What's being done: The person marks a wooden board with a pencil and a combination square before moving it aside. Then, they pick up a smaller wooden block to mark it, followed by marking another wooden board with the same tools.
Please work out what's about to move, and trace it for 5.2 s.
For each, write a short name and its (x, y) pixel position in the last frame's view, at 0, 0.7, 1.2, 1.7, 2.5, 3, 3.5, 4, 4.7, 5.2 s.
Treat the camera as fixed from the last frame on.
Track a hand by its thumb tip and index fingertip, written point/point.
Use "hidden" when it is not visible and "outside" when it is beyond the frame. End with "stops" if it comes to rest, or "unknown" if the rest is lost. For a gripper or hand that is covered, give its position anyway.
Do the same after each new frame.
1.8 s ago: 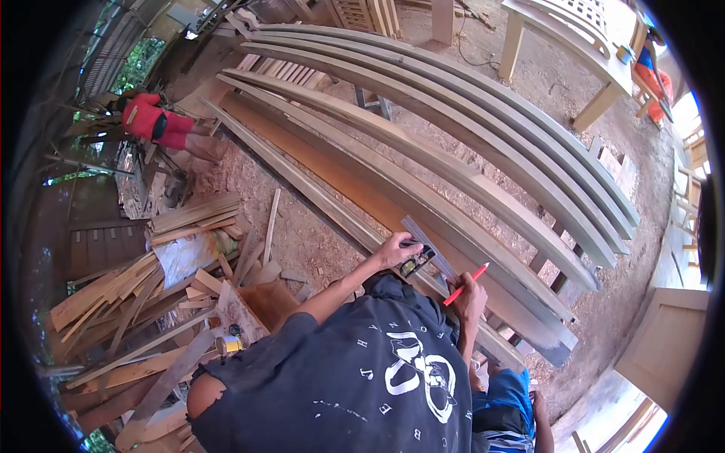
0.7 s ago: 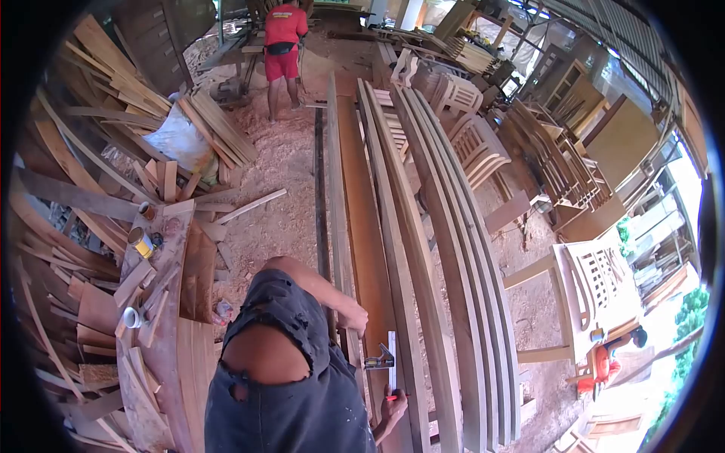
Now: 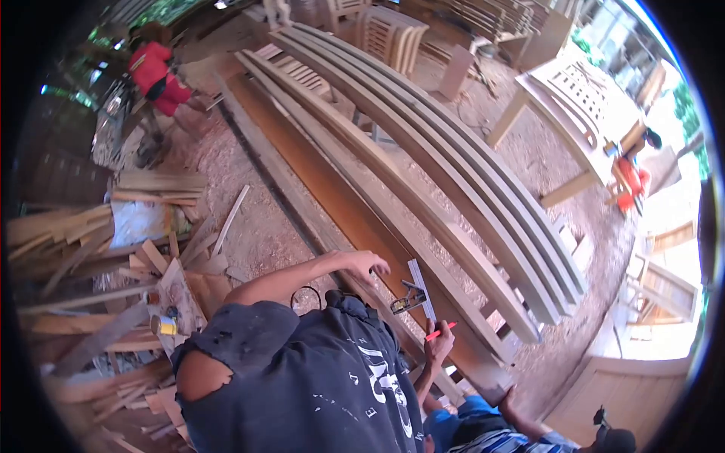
red carpenter pencil: (441, 331) (461, 347) (464, 344) (455, 332) (450, 351) (445, 348) (447, 356) (448, 350) (444, 387) (328, 405)
metal combination square: (416, 294) (450, 312) (450, 314) (436, 297) (441, 310) (433, 315) (437, 317) (421, 307) (465, 356) (341, 416)
long pale wooden board with dark tip: (402, 187) (419, 202) (411, 195) (436, 223) (457, 242) stops
left hand: (372, 285)/(386, 273) (423, 217)/(436, 210) (429, 205)/(434, 210) (429, 220)/(440, 211) (424, 267)/(437, 254) (417, 261)/(435, 255) (425, 279)/(440, 270) (410, 306)/(415, 301) (436, 349)/(447, 341) (395, 349)/(424, 348)
right hand: (430, 320)/(435, 329) (459, 332)/(454, 345) (460, 329)/(456, 342) (452, 320)/(454, 327) (448, 338)/(445, 351) (443, 339)/(440, 350) (444, 345)/(442, 355) (440, 340)/(442, 348) (448, 374)/(445, 378) (337, 409)/(334, 402)

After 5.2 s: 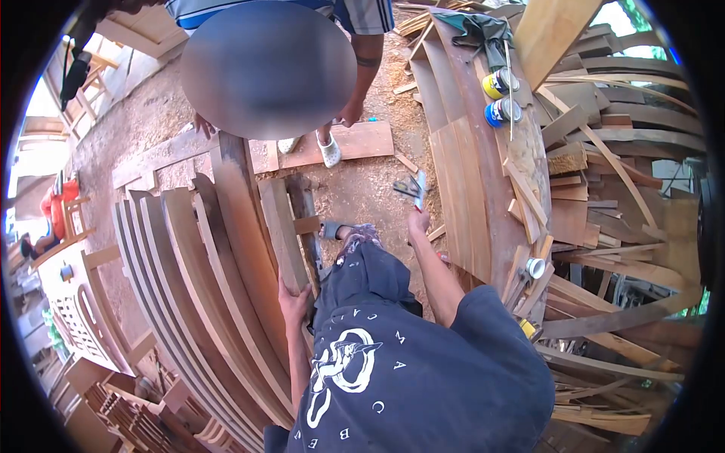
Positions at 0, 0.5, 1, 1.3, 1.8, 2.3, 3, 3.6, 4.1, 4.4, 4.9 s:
red carpenter pencil: (420, 211) (374, 199) (301, 184) (224, 231) (208, 135) (210, 132) (214, 129) (219, 120) (224, 113) (228, 108) hidden
metal combination square: (413, 189) (526, 162) hidden hidden hidden hidden hidden hidden hidden hidden hidden
wide reddish-brown wooden board: (263, 283) (263, 283) (287, 323) (281, 335) (292, 330) (301, 331) (298, 332) (296, 328) (294, 329) (293, 335) (304, 341)
left hand: (310, 287)/(282, 268) (309, 291)/(281, 274) (283, 353)/(277, 355) (301, 378)/(304, 380) (299, 368)/(296, 381) (299, 353)/(280, 363) (300, 354)/(278, 364) (301, 356)/(276, 365) (302, 361)/(281, 366) (303, 361)/(283, 368) (302, 358)/(296, 370)
right hand: (413, 203)/(412, 209) (515, 162)/(500, 165) (287, 179)/(294, 180) (217, 243)/(218, 236) (205, 147)/(204, 138) (218, 137)/(219, 127) (210, 136)/(213, 130) (210, 127)/(214, 125) (220, 118)/(224, 118) (217, 117)/(219, 119) (226, 107)/(229, 109)

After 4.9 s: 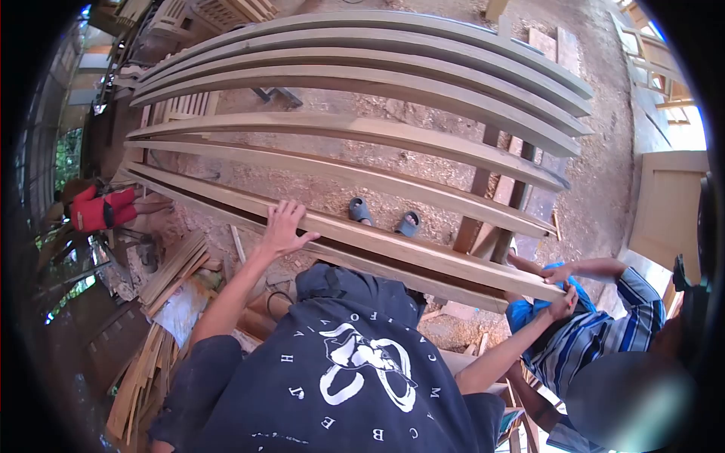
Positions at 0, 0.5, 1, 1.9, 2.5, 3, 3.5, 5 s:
red carpenter pencil: hidden hidden hidden (492, 152) (490, 155) (491, 150) (492, 165) (539, 239)
wide reddish-brown wooden board: (334, 234) (319, 234) (331, 240) (299, 220) (326, 227) (366, 237) stops
long wooden board with notched end: (351, 174) (351, 174) (351, 174) (351, 174) (351, 174) (351, 174) (351, 174) (364, 203)
long pale wooden board with dark tip: (362, 128) (362, 128) (362, 128) (296, 126) (353, 129) (315, 127) (321, 134) (384, 132)
left hand: (319, 238)/(303, 214) (314, 230)/(328, 215) (314, 229)/(333, 215) (309, 238)/(303, 216) (311, 238)/(312, 214) (326, 155)/(322, 126) (326, 126)/(334, 126) (364, 192)/(359, 174)
right hand: (574, 287)/(570, 283) (573, 287)/(570, 285) (572, 287)/(571, 287) (476, 160)/(486, 142) (484, 159)/(485, 150) (477, 162)/(483, 147) (486, 167)/(483, 150) (535, 230)/(541, 235)

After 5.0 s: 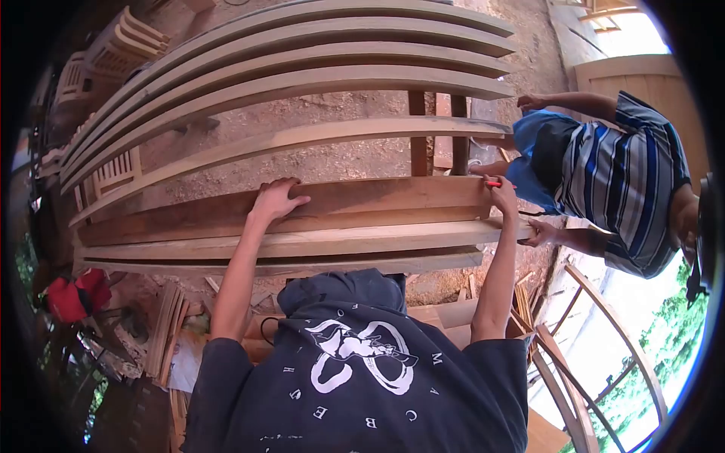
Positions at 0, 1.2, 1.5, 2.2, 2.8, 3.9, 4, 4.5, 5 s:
red carpenter pencil: (493, 183) (493, 167) (492, 165) (486, 193) (479, 222) (472, 209) stops
wide reddish-brown wooden board: (312, 242) (312, 242) (312, 242) (312, 242) (312, 242) (251, 238) (249, 238) (251, 232) (255, 236)
long wooden board with notched end: (312, 206) (320, 197) (330, 198) (333, 178) (345, 185) (210, 232) stops
left hand: (307, 199)/(296, 182) (319, 188)/(304, 181) (345, 215)/(359, 181) (333, 195)/(358, 164) (316, 195)/(328, 166) (268, 231)/(256, 223) (267, 231)/(256, 225) (271, 231)/(264, 225) (270, 233)/(263, 226)
right hand: (487, 176)/(494, 178) (484, 166)/(492, 180) (482, 165)/(493, 178) (521, 150)/(513, 156) (478, 214)/(482, 216) (469, 208)/(473, 204) (469, 203)/(474, 201) (462, 187)/(468, 186) (466, 200)/(470, 199)

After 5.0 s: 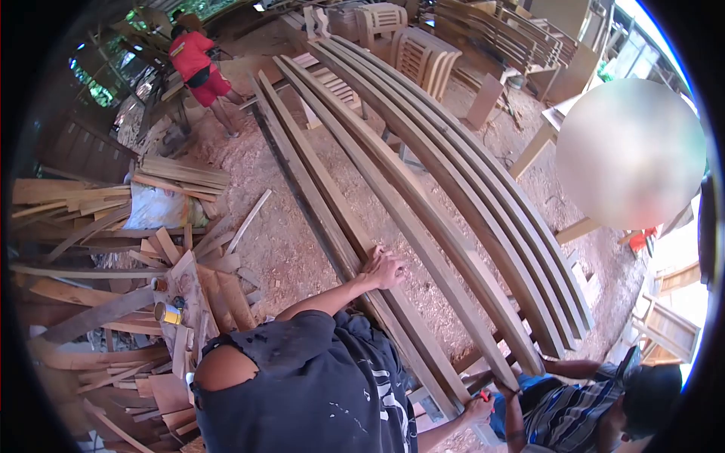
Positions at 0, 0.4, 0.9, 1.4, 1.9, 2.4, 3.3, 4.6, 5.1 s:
wide reddish-brown wooden board: (377, 264) (373, 273) (389, 296) (387, 297) (384, 295) (395, 306) (394, 303) stops

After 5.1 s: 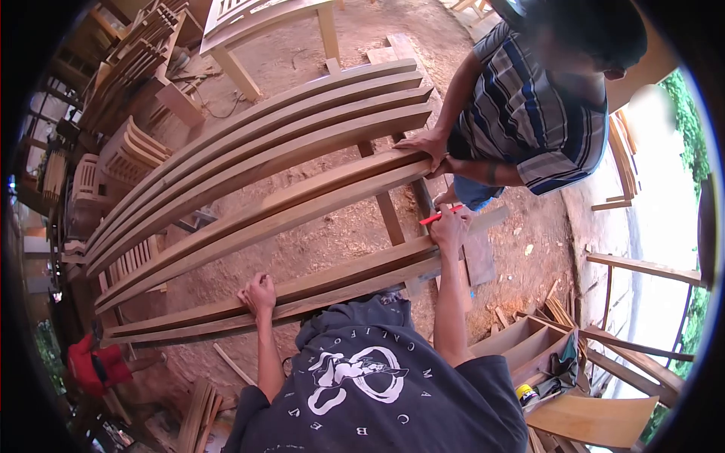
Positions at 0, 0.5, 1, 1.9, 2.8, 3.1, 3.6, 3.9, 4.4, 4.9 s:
red carpenter pencil: (439, 215) (440, 214) (442, 215) (428, 205) (417, 201) (416, 201) (416, 202) (421, 201) (425, 201) (430, 207)
wide reddish-brown wooden board: (298, 290) (285, 294) (280, 298) (273, 289) (312, 266) (311, 266) (308, 265) (278, 282) (265, 282) (263, 288)
left hand: (268, 277)/(266, 276) (266, 277)/(265, 277) (268, 278)/(267, 277) (267, 266)/(267, 273) (266, 254)/(262, 262) (267, 255)/(261, 262) (266, 255)/(260, 261) (267, 258)/(264, 264) (266, 259)/(266, 266) (267, 265)/(269, 272)
right hand: (435, 210)/(439, 211) (430, 210)/(435, 211) (430, 211)/(437, 211) (422, 203)/(430, 203) (425, 204)/(426, 200) (426, 202)/(427, 199) (426, 203)/(427, 199) (421, 204)/(428, 198) (424, 200)/(431, 201) (427, 206)/(432, 206)

